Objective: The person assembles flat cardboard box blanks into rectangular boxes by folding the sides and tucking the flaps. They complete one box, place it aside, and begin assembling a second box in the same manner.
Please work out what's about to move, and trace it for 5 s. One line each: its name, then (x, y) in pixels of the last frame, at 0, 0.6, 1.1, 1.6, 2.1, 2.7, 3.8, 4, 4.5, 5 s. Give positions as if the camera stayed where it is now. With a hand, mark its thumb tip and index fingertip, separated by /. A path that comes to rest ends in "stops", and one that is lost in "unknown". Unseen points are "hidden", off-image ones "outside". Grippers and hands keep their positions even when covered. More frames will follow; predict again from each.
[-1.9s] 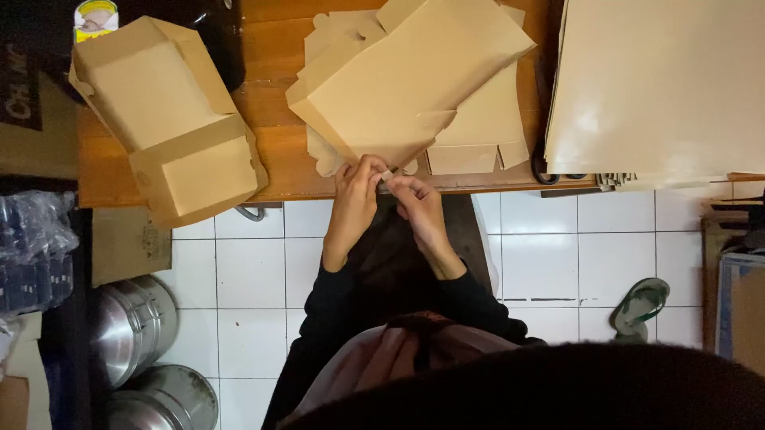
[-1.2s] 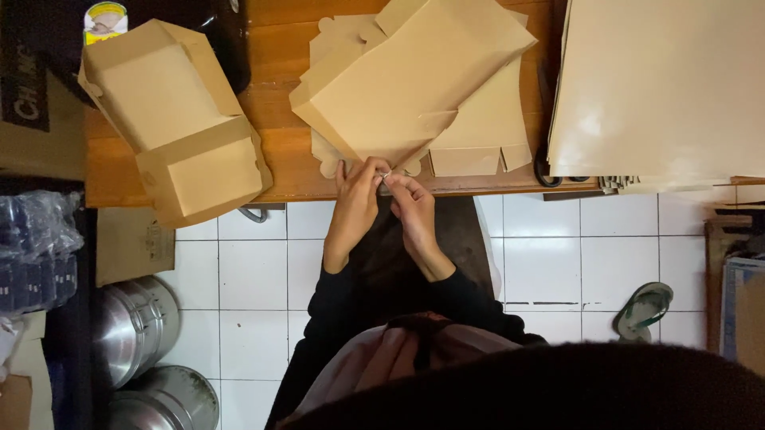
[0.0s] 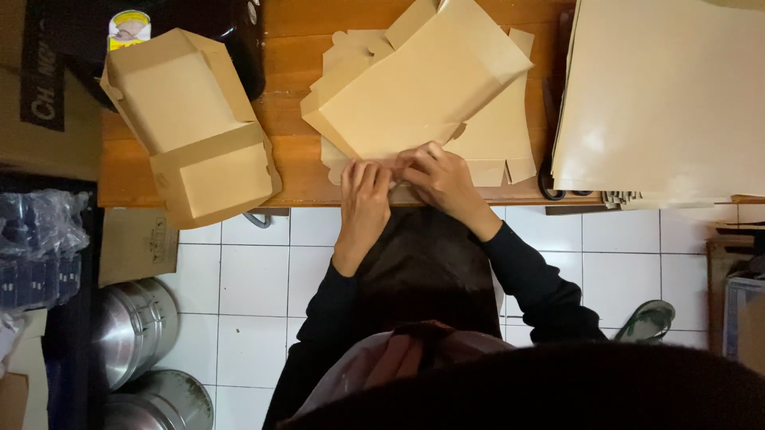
brown cardboard clamshell box: (416, 86) (414, 85) (402, 103) (389, 116) (414, 113) (384, 127) (387, 136) stops
left hand: (384, 181)/(389, 181) (409, 181)/(394, 178) (427, 230)/(426, 206) (418, 211)/(420, 211) (507, 163)/(512, 163) (495, 135)/(489, 133) (484, 132)/(487, 128) (485, 135)/(490, 131) stops
right hand: (401, 169)/(410, 178) (416, 175)/(425, 154) (442, 185)/(455, 165) (518, 131)/(536, 108) (482, 189)/(485, 178) (487, 162)/(493, 155) (491, 134)/(489, 138) stops

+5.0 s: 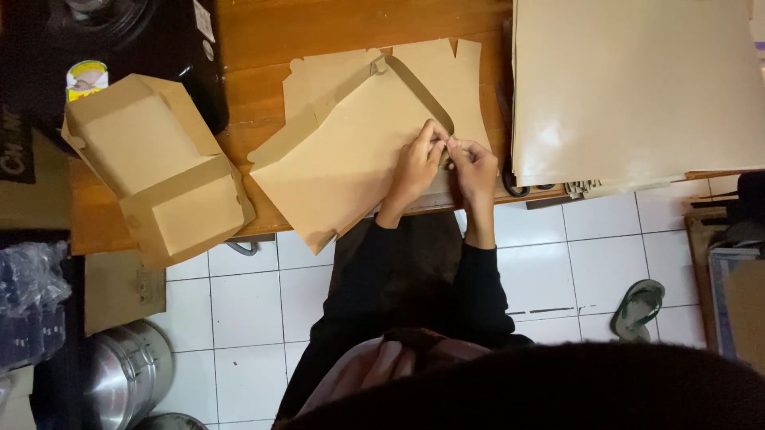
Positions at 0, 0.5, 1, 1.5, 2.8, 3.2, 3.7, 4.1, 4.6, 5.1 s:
brown cardboard clamshell box: (351, 149) (351, 150) (349, 149) (346, 150) (364, 122) (364, 120) (369, 124) (371, 125) (382, 109) (357, 93)
left hand: (443, 141)/(446, 137) (444, 143)/(447, 137) (441, 145)/(450, 136) (445, 153)/(442, 149) (427, 182)/(428, 185) (440, 183)/(436, 181) (446, 169)/(445, 172) (349, 192)/(346, 167) (371, 184)/(378, 178) (373, 178)/(381, 162)
right hand: (447, 138)/(447, 142) (451, 146)/(454, 145) (448, 150)/(450, 146) (464, 154)/(465, 137) (439, 181)/(443, 182) (444, 179)/(447, 176) (477, 199)/(466, 192) (431, 196)/(422, 191) (395, 159)/(406, 172) (402, 167)/(410, 119)

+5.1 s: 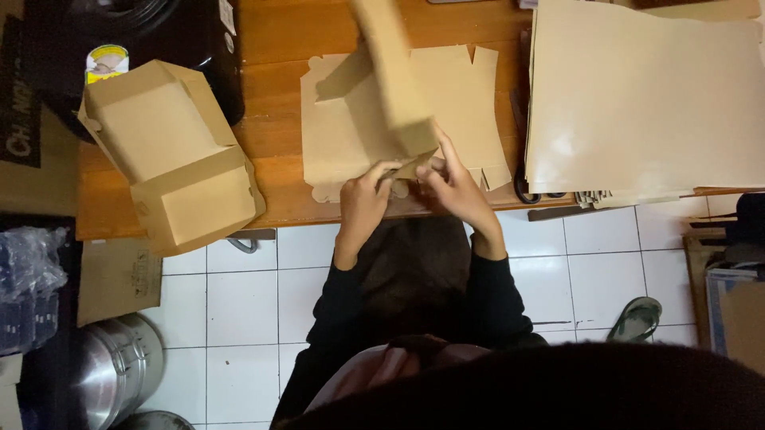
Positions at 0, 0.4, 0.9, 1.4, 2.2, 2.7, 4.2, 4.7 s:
brown cardboard clamshell box: (380, 96) (388, 88) (343, 119) (358, 99) (367, 94) (366, 100) (354, 119) (356, 118)
left hand: (390, 180)/(399, 165) (404, 161)/(400, 152) (395, 167)/(387, 152) (392, 172)/(388, 164) (393, 172)/(384, 157) (394, 172)/(383, 152) (396, 164)/(386, 136) (389, 174)/(375, 149)
right hand: (421, 171)/(432, 123) (428, 160)/(429, 123) (406, 162)/(436, 111) (410, 150)/(464, 115) (416, 152)/(464, 123) (407, 149)/(435, 117) (415, 177)/(444, 180) (410, 167)/(434, 180)

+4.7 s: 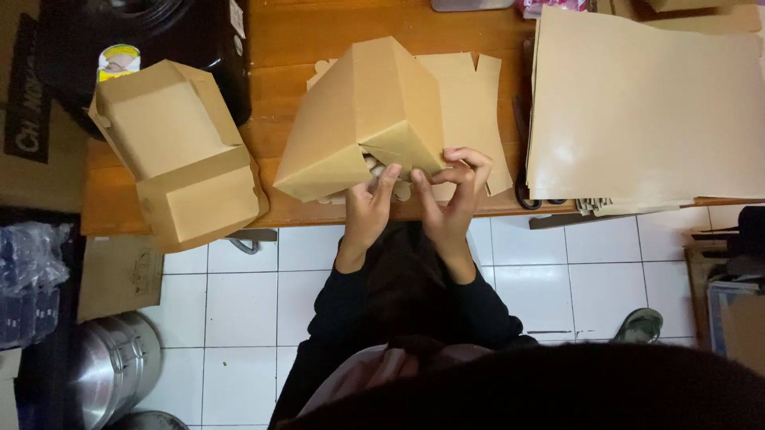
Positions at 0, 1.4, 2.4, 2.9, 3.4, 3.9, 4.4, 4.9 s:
brown cardboard clamshell box: (363, 119) (352, 134) (362, 131) (372, 131) (368, 132) stops
left hand: (394, 176)/(382, 151) (393, 161)/(397, 153) (417, 171)/(421, 153) (414, 164)/(414, 152) (404, 155)/(402, 149) (402, 157)/(402, 153) (399, 162)/(397, 161) (392, 161)/(389, 158)
right hand: (416, 169)/(440, 182) (380, 208)/(440, 130) (422, 162)/(437, 138) (421, 165)/(449, 138) (419, 158)/(438, 157) (417, 148)/(437, 160) (420, 152)/(433, 153) (408, 149)/(432, 150)

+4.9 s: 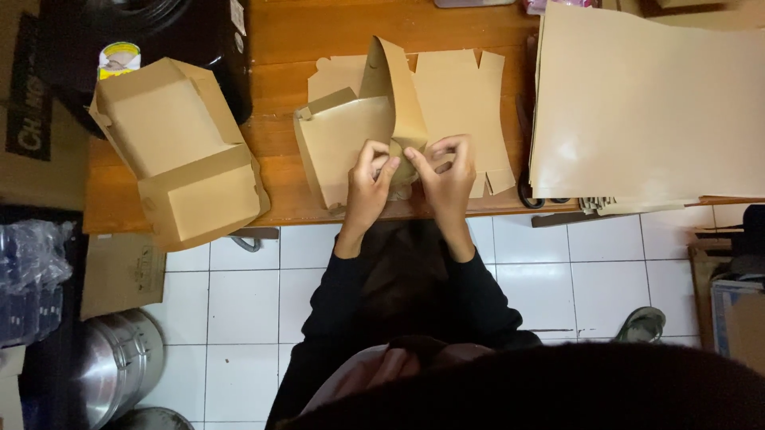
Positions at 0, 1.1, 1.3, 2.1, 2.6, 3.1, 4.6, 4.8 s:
brown cardboard clamshell box: (368, 124) (381, 94) (383, 94) (389, 107) (393, 110) (403, 114) (399, 197) (395, 201)
left hand: (393, 159)/(389, 157) (379, 157)/(371, 142) (377, 158)/(369, 143) (380, 160)/(375, 147) (426, 155)/(425, 146) (384, 178)/(342, 165) (323, 143)/(340, 118) (312, 140)/(336, 120)
right hand: (409, 147)/(434, 148) (401, 163)/(415, 164) (405, 161)/(417, 166) (406, 173)/(448, 150) (446, 154)/(468, 130) (454, 141)/(476, 123) (494, 116)/(446, 101) (486, 132)/(442, 95)

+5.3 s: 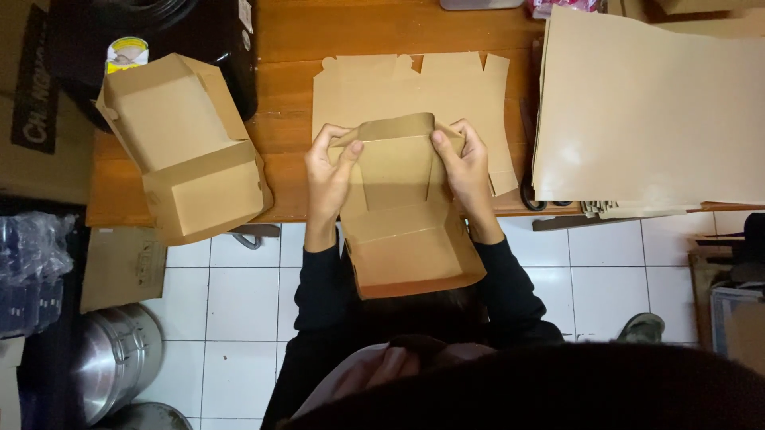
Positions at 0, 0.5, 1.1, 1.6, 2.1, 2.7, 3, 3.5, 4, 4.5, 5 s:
brown cardboard clamshell box: (404, 205) (403, 214) (401, 200) (407, 188) (397, 173) (395, 157) (372, 154) (192, 134) (185, 149) (172, 156) (168, 160)
left hand: (362, 139)/(357, 135) (360, 137)/(370, 143) (342, 130)/(356, 125) (338, 134)/(345, 112) (347, 152)/(335, 133) (337, 147)/(328, 149) (312, 166)/(301, 156) (135, 157)/(102, 124) (147, 184)/(123, 158) (149, 200)/(115, 169) (147, 200)/(111, 169)
right hand: (438, 131)/(443, 140) (443, 134)/(436, 136) (470, 121)/(454, 119) (486, 120)/(479, 123) (469, 145)/(460, 131) (450, 170)/(463, 148) (436, 167)/(450, 140) (254, 143)/(264, 98) (261, 176)/(235, 122) (248, 182)/(224, 123) (235, 168)/(210, 134)

